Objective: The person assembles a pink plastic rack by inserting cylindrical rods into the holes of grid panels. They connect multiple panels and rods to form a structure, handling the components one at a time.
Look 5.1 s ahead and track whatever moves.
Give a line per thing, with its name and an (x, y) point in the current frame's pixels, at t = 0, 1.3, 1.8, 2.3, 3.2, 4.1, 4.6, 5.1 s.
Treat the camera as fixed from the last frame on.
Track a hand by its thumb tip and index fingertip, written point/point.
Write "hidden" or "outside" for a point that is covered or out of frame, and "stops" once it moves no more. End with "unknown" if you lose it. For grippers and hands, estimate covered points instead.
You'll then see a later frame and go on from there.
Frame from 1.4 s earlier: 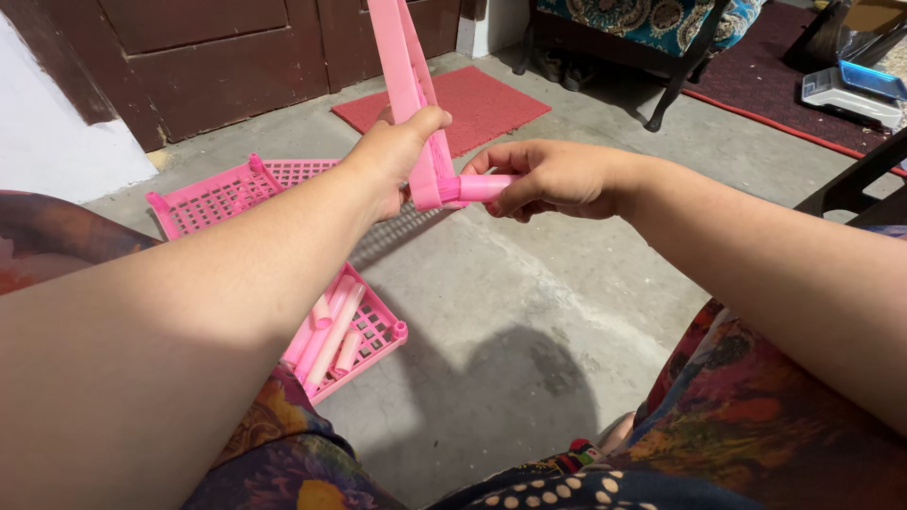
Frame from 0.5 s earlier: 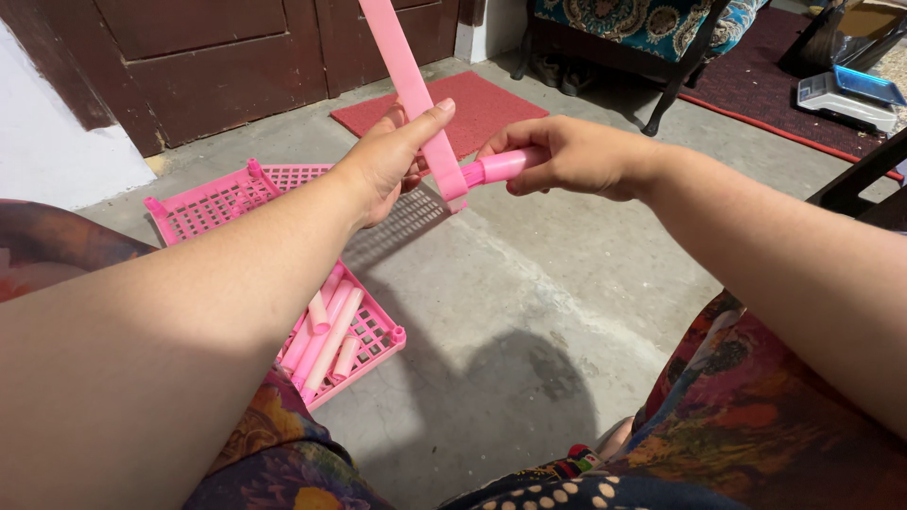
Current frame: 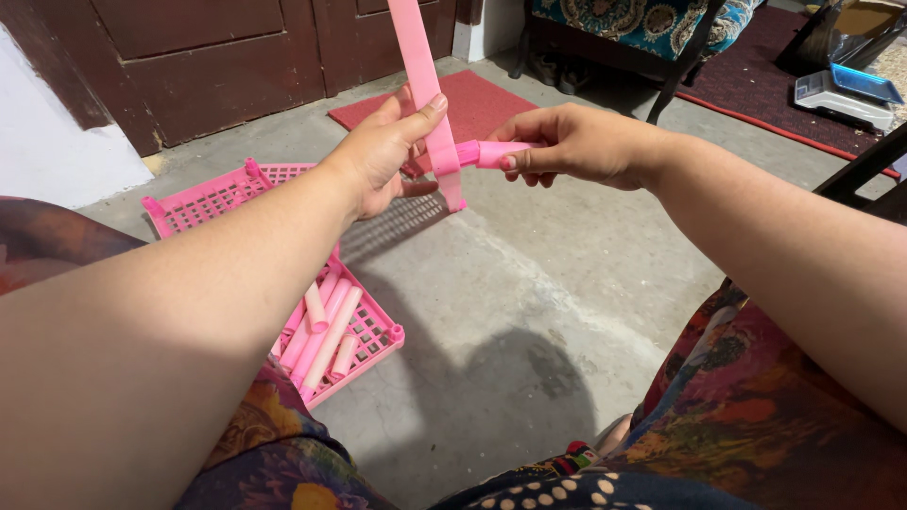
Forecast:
pink plastic grid panel: (428, 99) (435, 95) (444, 85) (459, 91) (471, 98) (466, 96) (468, 97) (462, 93)
short pink flanged rod: (507, 154) (501, 152) (495, 171) (508, 206) (501, 221) (500, 217) stops
left hand: (444, 100)/(429, 84) (450, 104)/(443, 88) (460, 123)/(444, 96) (476, 158)/(446, 111) (480, 171)/(462, 120) (478, 166)/(457, 121) stops
right hand: (505, 164)/(486, 160) (499, 164)/(485, 159) (498, 181)/(492, 188) (502, 224)/(498, 222) (495, 258)/(506, 261) (492, 251)/(516, 246) (495, 250)/(518, 246) (495, 241)/(516, 237)

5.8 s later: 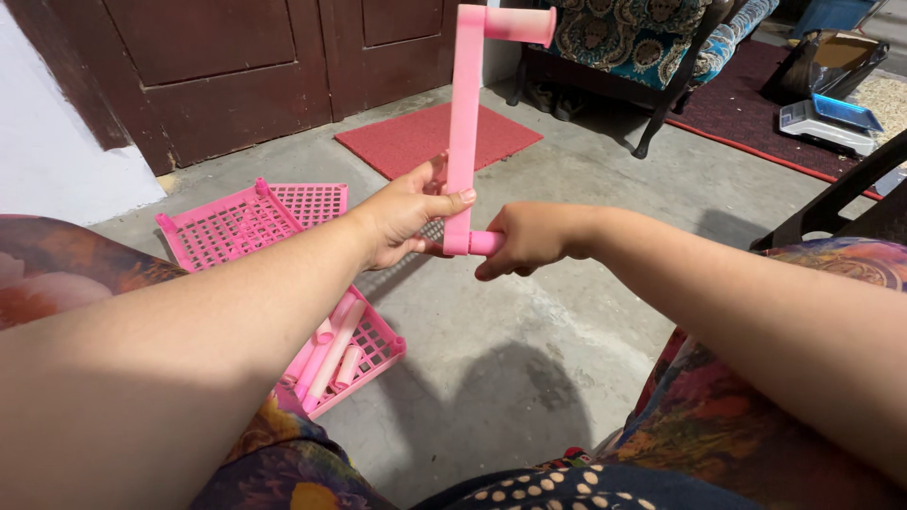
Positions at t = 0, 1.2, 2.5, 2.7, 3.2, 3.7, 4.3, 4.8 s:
pink plastic grid panel: (463, 135) (472, 140) (439, 111) (433, 108) (437, 112) (459, 114) (486, 118) (483, 122)
short pink flanged rod: (490, 244) (491, 255) (508, 195) (508, 188) (501, 206) (482, 212) (489, 228) (487, 233)
left hand: (471, 195)/(461, 157) (481, 210)/(457, 159) (462, 153)/(440, 129) (462, 149)/(450, 128) (462, 161)/(451, 135) (464, 156)/(460, 135) (490, 174)/(482, 140) (487, 179)/(483, 144)
right hand: (482, 279)/(509, 272) (488, 290)/(516, 286) (565, 99)/(529, 133) (576, 92)/(550, 119) (583, 88)/(561, 116) (483, 217)/(475, 234) (480, 261)/(504, 258) (477, 264)/(497, 263)

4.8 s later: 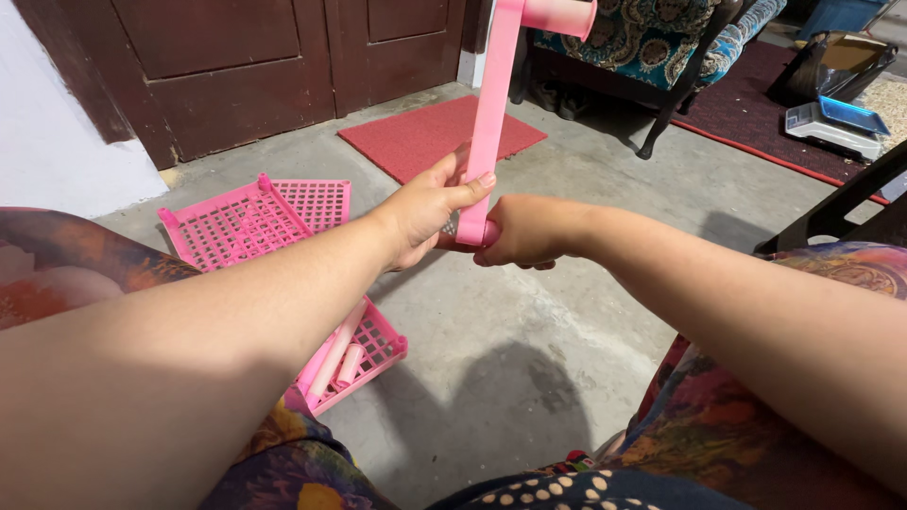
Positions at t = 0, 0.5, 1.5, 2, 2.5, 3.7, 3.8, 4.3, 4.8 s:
pink plastic grid panel: (489, 120) (492, 130) (488, 129) (486, 129) (490, 112) (442, 177) (443, 175) (491, 214) (434, 263)
short pink flanged rod: (492, 232) (490, 238) (490, 245) (488, 245) (499, 217) hidden hidden hidden (403, 121)
left hand: (493, 178)/(488, 143) (494, 184)/(492, 148) (491, 194)/(475, 152) (491, 193)/(462, 155) (488, 164)/(482, 139) (363, 1)/(386, 12) (385, 35)/(391, 45) (510, 313)/(477, 296) (399, 236)/(400, 229)
right hand: (481, 263)/(501, 263) (480, 272)/(505, 262) (485, 277)/(501, 268) (487, 274)/(500, 268) (486, 252)/(507, 248) (466, 250)/(476, 242) (468, 235)/(480, 229) (484, 158)/(482, 162) (494, 251)/(494, 254)

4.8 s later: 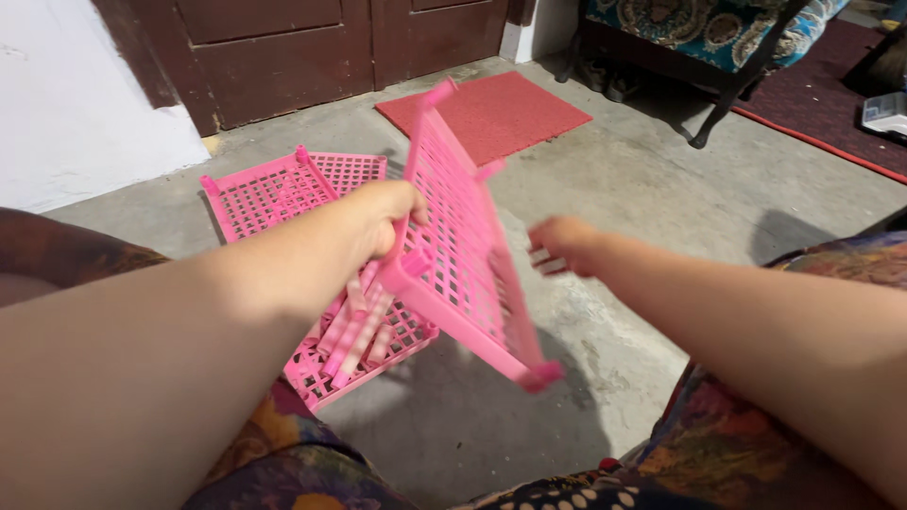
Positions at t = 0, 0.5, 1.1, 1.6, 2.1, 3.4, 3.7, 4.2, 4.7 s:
pink plastic grid panel: (461, 248) (365, 213) (347, 227) (377, 224) (461, 248) (479, 230) (475, 231) (474, 217) (493, 199)
short pink flanged rod: (439, 93) (371, 46) hidden hidden (504, 121) (544, 129) (582, 139) (596, 151) (614, 172)
short pink flanged rod: (378, 347) (374, 347) (369, 347) (462, 282) (583, 224) (582, 196) (585, 203) (580, 221) (576, 232)
left hand: (426, 217)/(428, 209) (383, 196)/(380, 177) (362, 191)/(355, 163) (391, 164)/(384, 157) (494, 181)/(484, 178) (494, 215)/(501, 174) (496, 215)/(520, 164) (489, 218)/(537, 159) (483, 216)/(541, 168)
right hand: (525, 239)/(524, 242) (398, 335)/(401, 321) (385, 360)/(390, 352) (479, 275)/(485, 270) (574, 244)/(540, 236) (546, 199)/(537, 216) (541, 209)/(554, 224) (521, 237)/(541, 245) (514, 257)/(538, 257)

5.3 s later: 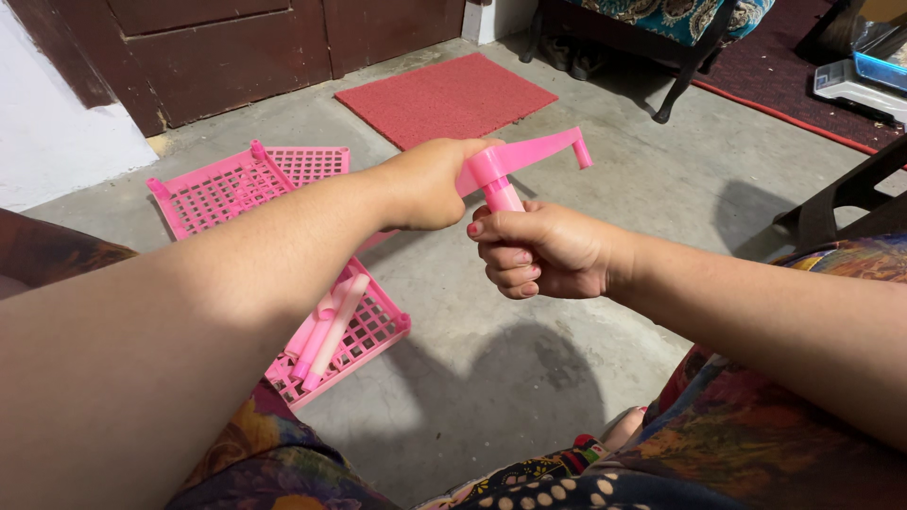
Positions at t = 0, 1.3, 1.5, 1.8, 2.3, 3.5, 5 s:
pink plastic grid panel: (461, 184) (457, 189) (454, 189) (451, 188) (453, 191) (451, 226) (473, 233)
short pink flanged rod: (582, 153) (582, 149) (579, 148) (573, 141) (579, 145) (540, 112) (524, 107)
short pink flanged rod: (505, 203) (503, 186) (501, 180) (500, 178) (506, 182) (512, 188) (547, 174)
left hand: (448, 207)/(508, 151) (459, 202)/(511, 167) (457, 201)/(504, 169) (456, 202)/(507, 166) (462, 202)/(510, 162) (476, 219)/(500, 145) (506, 217)/(488, 117)
right hand: (474, 228)/(506, 232) (477, 212)/(523, 221) (476, 209)/(526, 216) (478, 210)/(524, 216) (485, 212)/(533, 215) (490, 207)/(519, 219) (572, 73)/(547, 115)

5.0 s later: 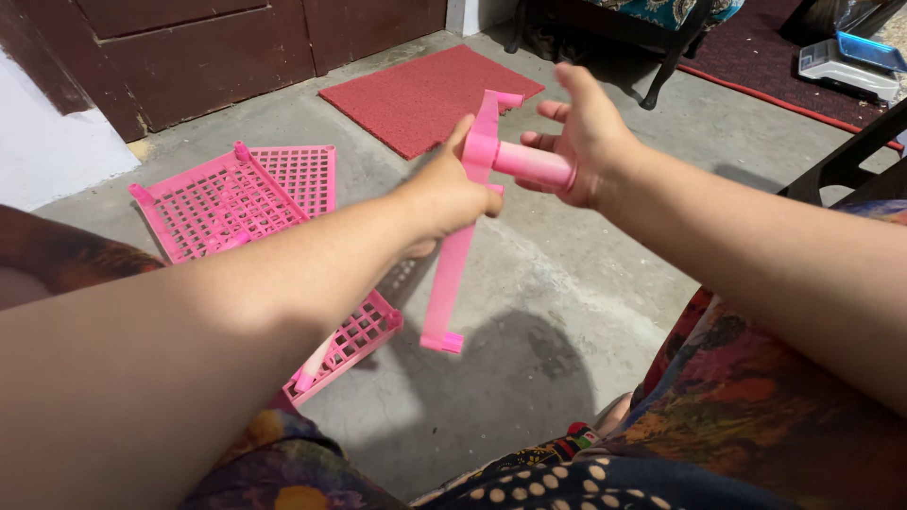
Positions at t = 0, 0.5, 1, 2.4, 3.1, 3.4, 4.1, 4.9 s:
pink plastic grid panel: (462, 227) (445, 232) (440, 228) (452, 228) (452, 230) (455, 233) (456, 208) (353, 140)
short pink flanged rod: (509, 99) (509, 105) (518, 104) (492, 101) (508, 109) (508, 102) (462, 126) (420, 149)
short pink flanged rod: (534, 166) (519, 166) (512, 178) (524, 154) (503, 139) (515, 155) (534, 114) (235, 16)
left hand: (494, 210)/(473, 110) (480, 209)/(482, 103) (470, 220)/(486, 115) (480, 203)/(470, 100) (485, 195)/(465, 97) (488, 215)/(474, 104) (499, 198)/(454, 90) (342, 101)/(343, 122)
right hand: (556, 64)/(532, 107) (506, 208)/(543, 204) (496, 229)/(538, 217) (576, 45)/(525, 91) (492, 134)/(512, 168) (487, 175)/(524, 195) (515, 74)/(513, 142) (419, 289)/(422, 294)

